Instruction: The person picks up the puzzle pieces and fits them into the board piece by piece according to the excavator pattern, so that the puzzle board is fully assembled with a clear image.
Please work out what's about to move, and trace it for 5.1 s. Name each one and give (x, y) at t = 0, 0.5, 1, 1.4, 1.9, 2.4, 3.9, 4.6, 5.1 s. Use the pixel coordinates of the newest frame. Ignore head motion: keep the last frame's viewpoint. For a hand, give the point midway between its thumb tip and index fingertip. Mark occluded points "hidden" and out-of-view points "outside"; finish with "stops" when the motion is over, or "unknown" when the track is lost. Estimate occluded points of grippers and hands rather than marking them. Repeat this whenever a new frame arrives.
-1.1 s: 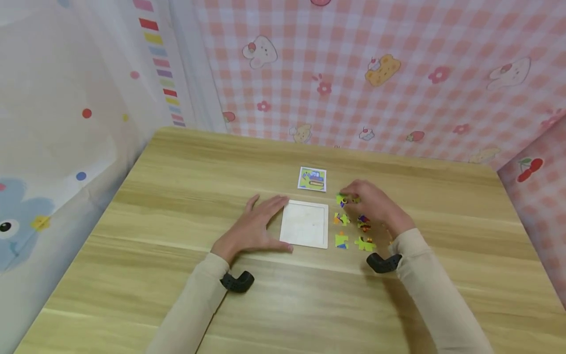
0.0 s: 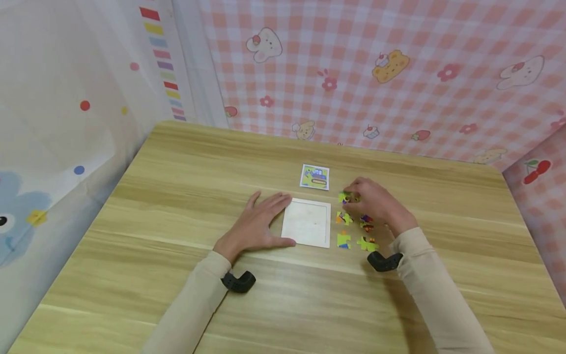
green corner puzzle piece with excavator arm: (344, 198) (344, 197) (339, 195) (315, 197) (301, 207) (298, 208) stops
right hand: (339, 198) (339, 197) (334, 195) (314, 192) (300, 203) (298, 206) (290, 210) (329, 188) (357, 197)

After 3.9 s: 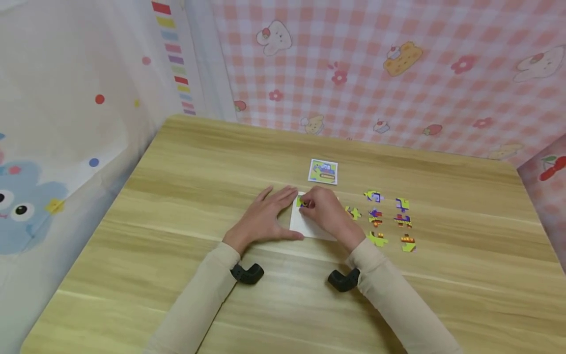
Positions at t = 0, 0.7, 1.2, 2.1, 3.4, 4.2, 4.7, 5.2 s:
puzzle piece with blue cab window: (374, 196) (373, 195) (372, 195) (372, 193) (320, 201) stops
right hand: (298, 203) (338, 183) (366, 192) (364, 194) (319, 196) (315, 199) (313, 200) (310, 203)

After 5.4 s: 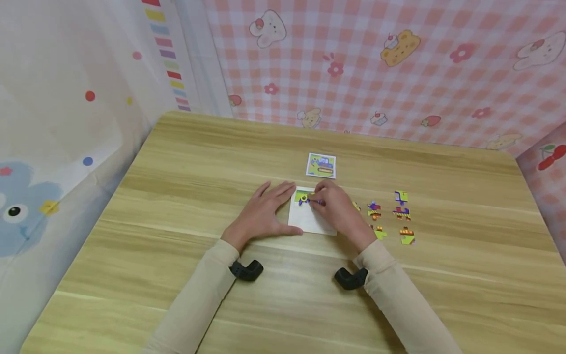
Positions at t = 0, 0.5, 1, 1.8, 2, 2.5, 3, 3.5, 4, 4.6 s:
green corner puzzle piece with blue cab edge: (401, 197) (401, 197) (401, 197) (401, 197) (401, 197) (401, 195) (401, 194) (402, 192) (393, 178) (332, 198)
right hand: (307, 199) (307, 201) (306, 200) (339, 183) (376, 182) (389, 193) (391, 193) (393, 193) (383, 181) (331, 192)

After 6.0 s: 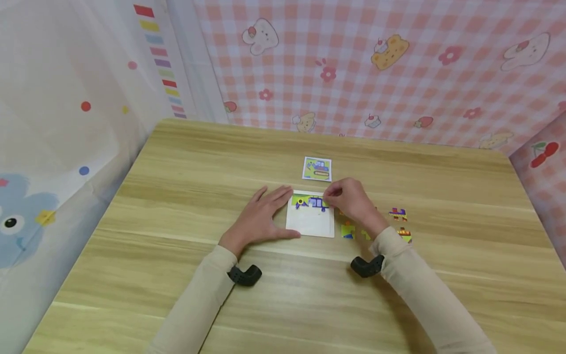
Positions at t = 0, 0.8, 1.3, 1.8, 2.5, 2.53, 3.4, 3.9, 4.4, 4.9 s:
green and orange edge puzzle piece: (348, 209) (348, 209) (348, 209) (345, 207) (345, 206) (346, 206) (333, 201) (301, 208) stops
right hand: (320, 199) (315, 202) (340, 178) (339, 207) (337, 208) (337, 208) (329, 198) (302, 204) (298, 207) (297, 207)

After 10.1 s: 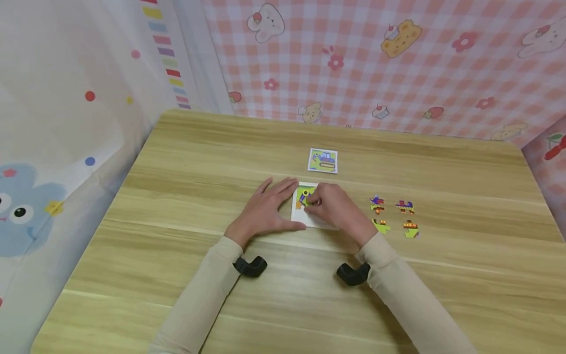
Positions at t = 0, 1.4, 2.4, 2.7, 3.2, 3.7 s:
right hand: (303, 205) (298, 202) (320, 185) (367, 182) (369, 201) (368, 201)

